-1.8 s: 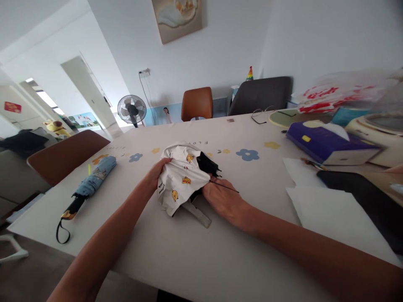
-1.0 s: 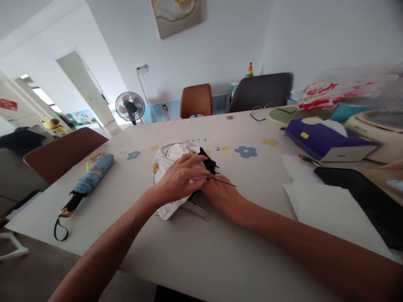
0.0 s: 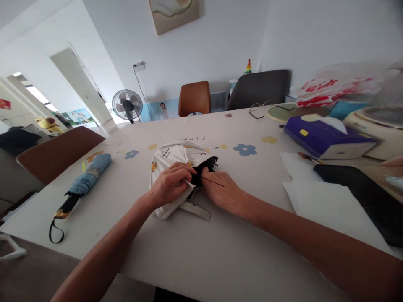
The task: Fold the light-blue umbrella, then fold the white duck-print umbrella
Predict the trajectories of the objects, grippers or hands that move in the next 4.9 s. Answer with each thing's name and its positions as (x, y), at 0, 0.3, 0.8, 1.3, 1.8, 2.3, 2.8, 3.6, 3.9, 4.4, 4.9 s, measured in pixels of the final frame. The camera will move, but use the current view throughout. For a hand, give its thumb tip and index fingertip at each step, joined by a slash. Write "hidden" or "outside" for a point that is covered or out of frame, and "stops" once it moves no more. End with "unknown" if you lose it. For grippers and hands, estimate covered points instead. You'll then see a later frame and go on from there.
white duck-print umbrella: (183, 176) (181, 176) (182, 176) (182, 176) (182, 177) (182, 176) (181, 178) (180, 181) (181, 178) (179, 181) (176, 184)
left hand: (183, 180)/(190, 184) (188, 177)/(191, 179) (197, 177)/(198, 178) (198, 175)/(198, 175) (203, 171)/(200, 174) (206, 171)/(200, 174) (181, 168)/(194, 159) (173, 153)/(166, 160) (173, 162)/(179, 161) (196, 177)/(198, 178) (200, 182)/(197, 183)

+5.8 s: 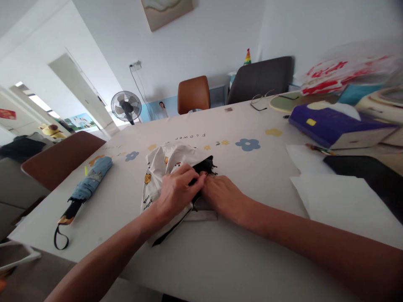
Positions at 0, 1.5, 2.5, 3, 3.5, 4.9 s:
white duck-print umbrella: (177, 186) (178, 189) (177, 186) (176, 186) (179, 182) (185, 174)
left hand: (202, 175)/(198, 182) (206, 172)/(208, 168) (199, 175)/(197, 172) (194, 177)/(188, 174) (190, 172)/(193, 171) (188, 182)/(197, 176)
right hand: (205, 186)/(204, 190) (200, 188)/(198, 191) (206, 186)/(200, 185) (209, 184)/(202, 180) (203, 185)/(204, 179) (191, 195)/(195, 202)

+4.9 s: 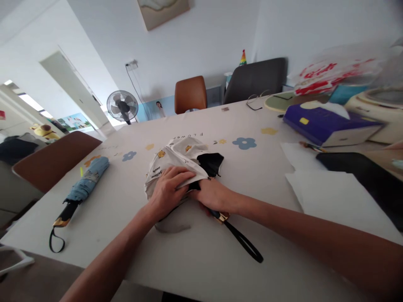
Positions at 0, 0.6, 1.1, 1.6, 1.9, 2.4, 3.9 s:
white duck-print umbrella: (184, 172) (181, 170) (180, 170) (179, 171) (178, 174) (198, 164) (206, 168)
left hand: (187, 180)/(196, 174) (172, 185)/(187, 178) (178, 182)/(191, 172) (181, 181)/(192, 172) (182, 183)/(194, 172) (153, 176)/(168, 165) (222, 136)/(226, 128)
right hand: (190, 193)/(194, 200) (191, 200)/(192, 202) (184, 184)/(190, 192) (186, 183)/(187, 200) (188, 186)/(196, 209) (203, 179)/(212, 190) (201, 186)/(206, 196)

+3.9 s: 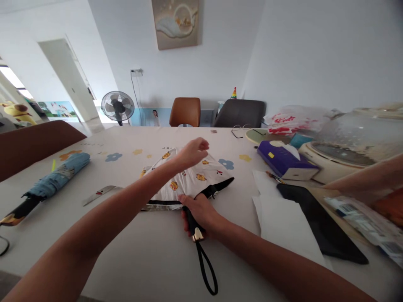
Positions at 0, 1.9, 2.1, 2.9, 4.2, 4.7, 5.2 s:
white duck-print umbrella: (188, 180) (188, 174) (187, 177) (192, 176) (185, 180) (185, 179) (187, 172)
left hand: (206, 155)/(210, 149) (170, 157)/(175, 156) (161, 150)/(167, 155) (183, 177)/(194, 165) (191, 185)/(201, 181) (193, 187)/(201, 183) (161, 152)/(164, 149)
right hand: (180, 197)/(183, 207) (210, 192)/(209, 196) (209, 193)/(208, 197) (201, 192)/(199, 196) (190, 186)/(189, 199) (189, 188)/(187, 199) (191, 192)/(198, 201)

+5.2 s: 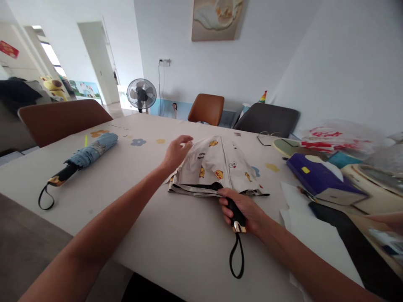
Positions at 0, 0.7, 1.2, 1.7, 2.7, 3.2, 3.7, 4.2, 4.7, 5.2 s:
white duck-print umbrella: (217, 170) (213, 174) (215, 173) (228, 173) (218, 179) (233, 176) (232, 176) (234, 178) (236, 178) (233, 176)
left hand: (193, 146)/(196, 144) (187, 154)/(185, 156) (183, 158)/(185, 151) (199, 149)/(195, 155) (189, 156)/(189, 153) (263, 192)/(274, 182) (254, 173)/(256, 172) (262, 165)/(256, 166) (288, 167)/(287, 167) (282, 189)/(291, 189)
right hand: (218, 191)/(226, 202) (216, 197)/(225, 207) (217, 194)/(224, 205) (219, 190)/(222, 200) (215, 196)/(217, 201) (215, 196)/(217, 200) (214, 195)/(217, 201) (217, 195)/(221, 200) (215, 195)/(217, 200) (218, 191)/(219, 197)

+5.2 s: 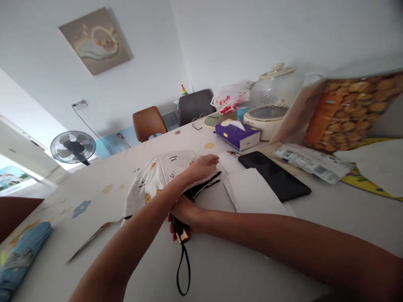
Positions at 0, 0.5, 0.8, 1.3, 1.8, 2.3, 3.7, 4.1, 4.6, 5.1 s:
white duck-print umbrella: (170, 183) (169, 186) (169, 186) (168, 184) (168, 188) (166, 185) (164, 185) (166, 184) (162, 187) (155, 199)
left hand: (210, 166)/(217, 159) (194, 169)/(191, 162) (213, 173)/(205, 161) (208, 166)/(212, 168) (164, 142)/(171, 139) (128, 202)/(137, 200) (163, 185)/(171, 178) (135, 187)/(139, 184) (132, 175)/(133, 169) (165, 166)/(176, 156)
right hand: (165, 206)/(166, 212) (165, 206)/(165, 206) (165, 206)/(165, 205) (164, 209)/(166, 210) (164, 209)/(165, 215) (163, 209)/(165, 211) (162, 201)/(165, 212) (161, 203)/(167, 212) (160, 211)/(167, 218) (160, 218)/(168, 229)

